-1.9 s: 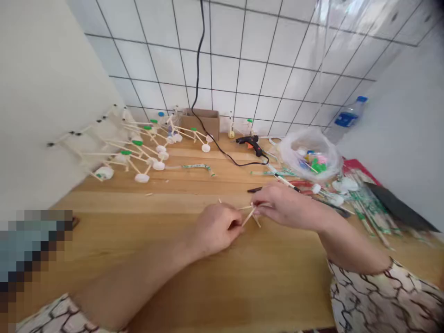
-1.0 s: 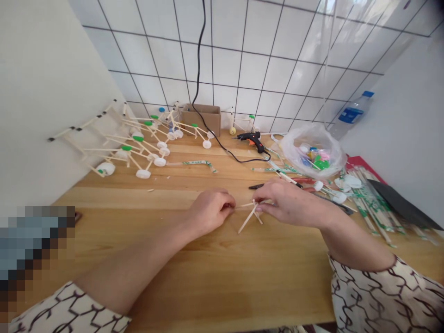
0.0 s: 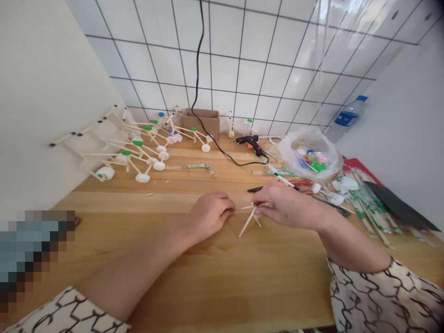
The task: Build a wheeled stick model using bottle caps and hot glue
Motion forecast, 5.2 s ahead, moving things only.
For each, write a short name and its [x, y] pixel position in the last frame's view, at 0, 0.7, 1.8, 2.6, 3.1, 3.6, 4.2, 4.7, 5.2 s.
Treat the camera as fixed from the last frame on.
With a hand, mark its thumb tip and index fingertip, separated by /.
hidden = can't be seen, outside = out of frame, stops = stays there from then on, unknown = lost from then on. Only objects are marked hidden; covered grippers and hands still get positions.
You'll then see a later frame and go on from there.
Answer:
black hot glue gun: [251, 142] [251, 142] [251, 142] [251, 142] [251, 142] [251, 142] [251, 140] [258, 123] [311, 72]
left hand: [230, 208]/[234, 214] [233, 210]/[236, 212] [230, 210]/[234, 211] [235, 210]/[237, 215] [236, 211]/[237, 214] [237, 208]/[236, 214] [234, 207]/[234, 215] [235, 207]/[234, 214] [239, 211]/[241, 212]
right hand: [258, 208]/[261, 216] [273, 199]/[259, 199] [282, 208]/[280, 189] [281, 201]/[278, 194] [285, 203]/[280, 184] [296, 169]/[297, 176] [255, 147]/[259, 148] [260, 136]/[261, 134] [298, 104]/[304, 93]

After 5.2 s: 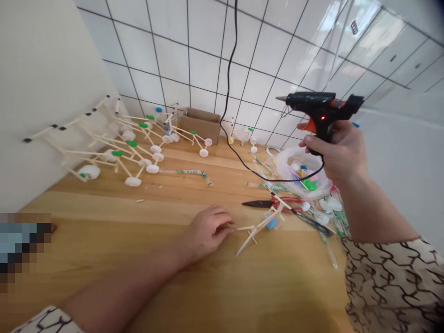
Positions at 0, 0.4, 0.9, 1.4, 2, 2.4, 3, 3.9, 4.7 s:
black hot glue gun: [321, 109] [353, 134] [350, 177] [348, 216] [306, 244] [302, 241] [298, 238] hidden [295, 245]
left hand: [234, 229]/[236, 229] [225, 218]/[230, 220] [230, 228]/[233, 227] [235, 232]/[239, 228] [236, 233]/[239, 233] stops
right hand: [304, 137]/[311, 127] [324, 160]/[333, 152] [328, 193]/[332, 177] [332, 230]/[334, 219] [315, 257]/[305, 239] unknown

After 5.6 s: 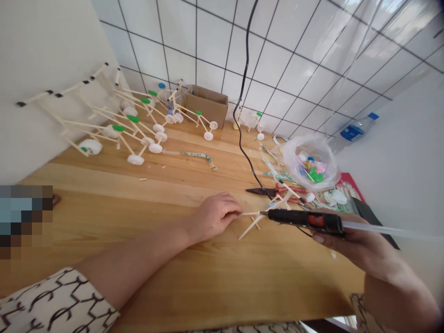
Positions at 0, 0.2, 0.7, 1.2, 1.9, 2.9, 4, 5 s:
right hand: [313, 236]/[307, 229] [313, 234]/[307, 227] [310, 233]/[305, 227] [311, 235]/[307, 229] [317, 242]/[314, 238] [316, 245]/[313, 240] [316, 240]/[311, 233] [316, 239]/[316, 240]

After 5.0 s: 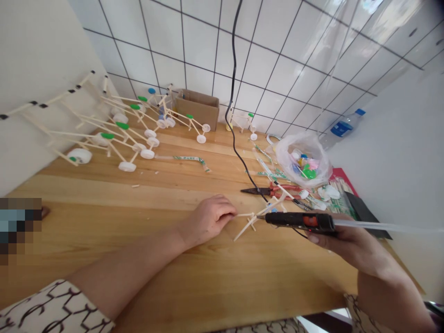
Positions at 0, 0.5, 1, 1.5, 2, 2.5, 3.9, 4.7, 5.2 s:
black hot glue gun: [300, 221] [337, 213] [300, 123] [252, 126] [244, 140] [245, 144] stops
small clear bag of green clay: [309, 171] [309, 171] [309, 171] [309, 171] [309, 171] [309, 171] [309, 171] [309, 166] [347, 198]
left hand: [235, 214]/[238, 218] [235, 215]/[237, 218] [236, 216]/[236, 220] [235, 215]/[236, 220] [232, 216]/[235, 219] [232, 206]/[234, 212] [243, 198]/[238, 203] [230, 195]/[229, 199] [231, 191]/[230, 198]
right hand: [308, 235]/[309, 235] [339, 232]/[336, 230] [296, 140]/[292, 136] [249, 130]/[253, 136] [245, 143]/[248, 142] [277, 143]/[274, 148] unknown

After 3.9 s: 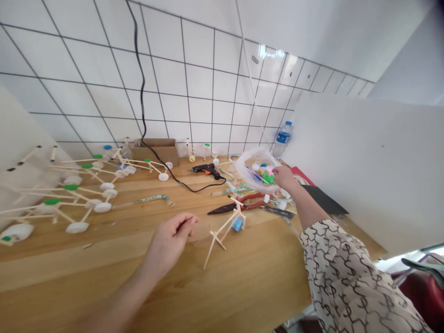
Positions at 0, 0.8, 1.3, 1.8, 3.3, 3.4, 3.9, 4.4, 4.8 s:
small clear bag of green clay: [268, 178] [264, 172] [261, 191] [210, 276] [225, 297] [225, 290] [226, 298] [226, 306] [226, 312]
left hand: [197, 219]/[197, 226] [187, 220]/[190, 225] [183, 217]/[188, 223] [187, 223]/[191, 235] [216, 301]/[199, 302] [220, 303]/[200, 304] [225, 314]/[206, 310] [216, 311]/[210, 315] [219, 300]/[211, 321]

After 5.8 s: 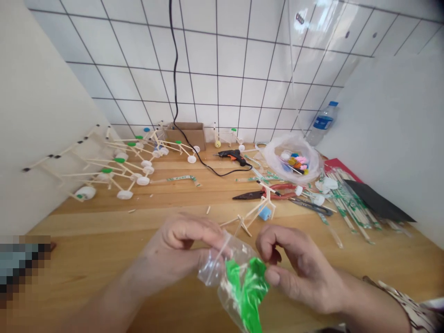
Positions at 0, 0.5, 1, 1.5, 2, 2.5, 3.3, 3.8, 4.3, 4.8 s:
small clear bag of green clay: [240, 282] [244, 262] [248, 259] [249, 260] [249, 258] [260, 256] [263, 251] [264, 248] [266, 253] [259, 244]
left hand: [230, 260]/[236, 269] [231, 247]/[241, 257] [238, 262]/[253, 260] [244, 271]/[251, 268] [243, 263]/[247, 267] [248, 263]/[254, 277] [248, 265]/[255, 285] [248, 270]/[254, 289] [249, 276]/[254, 295] [257, 259]/[264, 257]
right hand: [264, 277]/[270, 268] [254, 267]/[248, 263] [254, 259]/[256, 256] [253, 258]/[259, 259] [251, 253]/[257, 256] [264, 303]/[276, 290] [260, 296]/[267, 291] [265, 280]/[268, 292] [266, 284]/[269, 303] [287, 234]/[298, 246]

